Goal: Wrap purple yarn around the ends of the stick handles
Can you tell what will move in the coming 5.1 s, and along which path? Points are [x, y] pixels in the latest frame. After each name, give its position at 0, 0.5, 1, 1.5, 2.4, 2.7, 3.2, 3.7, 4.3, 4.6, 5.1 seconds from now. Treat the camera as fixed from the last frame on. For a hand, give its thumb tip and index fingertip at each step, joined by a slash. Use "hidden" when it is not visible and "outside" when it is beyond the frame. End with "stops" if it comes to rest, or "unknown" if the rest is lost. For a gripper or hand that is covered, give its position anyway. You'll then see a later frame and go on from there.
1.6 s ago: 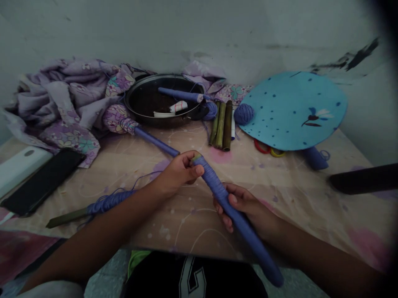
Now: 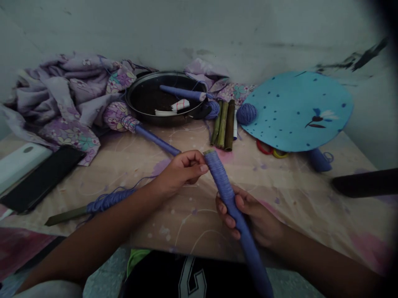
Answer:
stick fully wrapped in purple yarn: [238, 219] [230, 216] [233, 216] [238, 216] [232, 214] [240, 220] [243, 222] [241, 222] [235, 222] [239, 223] [240, 224]
left hand: [210, 168]/[200, 169] [210, 169]/[203, 165] [207, 168]/[210, 163] [206, 167]/[211, 163] [206, 165]/[205, 161] [206, 164]/[211, 160] [206, 166]/[212, 163] [208, 170]/[213, 165] [210, 174]/[215, 168] [209, 173]/[214, 168] [211, 176]/[213, 171]
right hand: [235, 199]/[225, 202] [229, 198]/[218, 200] [229, 194]/[217, 206] [235, 192]/[220, 208] [229, 197]/[220, 197] [228, 191]/[216, 206] [233, 193]/[218, 208] [234, 197]/[219, 208] [235, 200]/[220, 210] [229, 196]/[217, 210] [226, 199]/[218, 211]

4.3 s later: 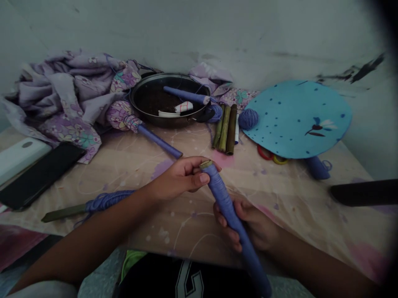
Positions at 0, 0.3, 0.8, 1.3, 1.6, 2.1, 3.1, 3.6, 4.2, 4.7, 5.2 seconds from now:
stick fully wrapped in purple yarn: [237, 228] [241, 228] [242, 229] [243, 229] [238, 226] [235, 226] [244, 231] [238, 232] [247, 234] [243, 234] [243, 232]
right hand: [237, 205]/[222, 214] [231, 200]/[218, 214] [228, 203]/[219, 215] [230, 198]/[221, 213] [241, 210]/[220, 203] [237, 212]/[218, 202] [232, 202]/[220, 198] [227, 200]/[215, 194] [235, 202]/[219, 207] [235, 202]/[223, 211] [237, 202]/[223, 213]

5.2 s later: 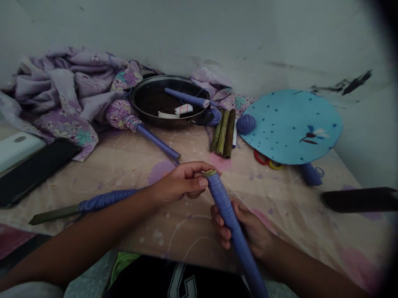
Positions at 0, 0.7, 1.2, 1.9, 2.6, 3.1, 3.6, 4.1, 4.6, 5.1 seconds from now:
stick fully wrapped in purple yarn: [238, 235] [238, 237] [237, 234] [233, 240] [233, 234] [236, 233] [241, 233] [245, 231] [243, 240] [232, 235]
left hand: [211, 182]/[218, 176] [212, 182]/[218, 176] [214, 181]/[213, 178] [218, 186]/[207, 184] [215, 181]/[210, 181] [213, 180]/[210, 171] [211, 177]/[198, 177] [212, 179]/[211, 177] [215, 193]/[231, 179] [216, 185]/[216, 178]
right hand: [232, 205]/[218, 215] [234, 203]/[217, 216] [236, 205]/[220, 208] [228, 224]/[216, 210] [234, 207]/[218, 206] [233, 203]/[220, 206] [236, 201]/[221, 210] [238, 202]/[229, 211] [232, 215]/[225, 227] [230, 213]/[221, 206]

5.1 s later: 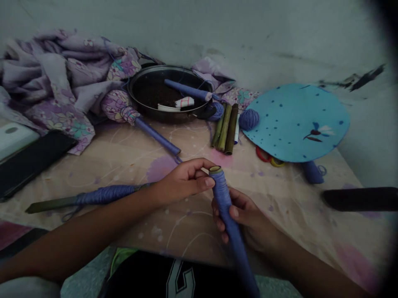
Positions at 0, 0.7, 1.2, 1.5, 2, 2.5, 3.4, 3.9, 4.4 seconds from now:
stick fully wrapped in purple yarn: [234, 233] [236, 236] [234, 236] [240, 234] [232, 238] [231, 239] [238, 245] [242, 242] [231, 241]
left hand: [218, 182]/[218, 175] [214, 175]/[209, 179] [216, 175]/[212, 175] [217, 178]/[217, 174] [220, 180]/[218, 178] [222, 184]/[220, 182] [228, 188]/[230, 186] [227, 189]/[226, 184] [226, 187]/[226, 184]
right hand: [232, 211]/[222, 203] [218, 205]/[221, 199] [229, 197]/[215, 202] [232, 194]/[212, 199] [227, 200]/[218, 200] [231, 199]/[214, 206] [232, 196]/[217, 226] [234, 199]/[217, 213] [231, 208]/[218, 205]

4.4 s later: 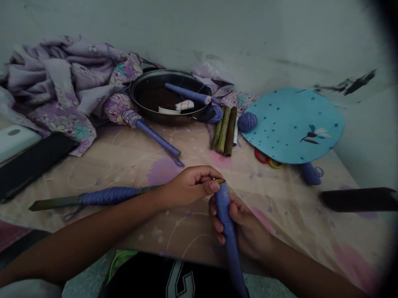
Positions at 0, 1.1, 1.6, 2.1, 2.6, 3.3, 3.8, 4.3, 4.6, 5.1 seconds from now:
stick fully wrapped in purple yarn: [231, 240] [237, 241] [233, 240] [236, 243] [232, 241] [234, 231] [235, 227] [234, 226] [234, 224] [233, 221]
green stick with loosely wound purple yarn: [101, 197] [101, 197] [107, 196] [117, 193] [110, 191] stops
left hand: [226, 187]/[225, 185] [222, 192]/[222, 186] [221, 189]/[224, 186] [223, 198]/[223, 192] [222, 193]/[223, 190] [219, 195]/[213, 202] [218, 193]/[214, 198] [218, 195]/[212, 200] [217, 193]/[212, 199] [217, 189]/[210, 195]
right hand: [231, 208]/[218, 206] [235, 209]/[217, 206] [234, 200]/[215, 208] [234, 207]/[217, 216] [235, 204]/[216, 205] [229, 199]/[219, 197] [228, 186]/[218, 199] [227, 187]/[221, 199] [226, 188]/[221, 197] [227, 184]/[217, 191]

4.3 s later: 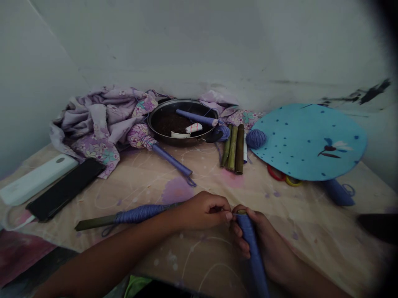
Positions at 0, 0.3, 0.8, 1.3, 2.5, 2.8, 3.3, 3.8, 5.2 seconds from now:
stick fully wrapped in purple yarn: [254, 255] [253, 253] [252, 249] [250, 252] [261, 252] [262, 254] [268, 263] [265, 262] [268, 266]
scissors with red and yellow handles: [285, 177] [285, 177] [285, 177] [285, 177] [285, 177] [285, 177] [285, 177] hidden [198, 160]
left hand: [233, 217]/[227, 223] [232, 216]/[226, 221] [231, 211]/[225, 217] [231, 210]/[223, 216] [234, 202]/[224, 208] [230, 193]/[221, 200] [234, 208]/[232, 210] [291, 185]/[294, 184] [182, 172]/[179, 168]
right hand: [241, 209]/[237, 222] [241, 210]/[236, 221] [241, 206]/[231, 213] [236, 207]/[230, 219] [241, 200]/[236, 212] [240, 200]/[233, 210] [240, 200]/[237, 211] stops

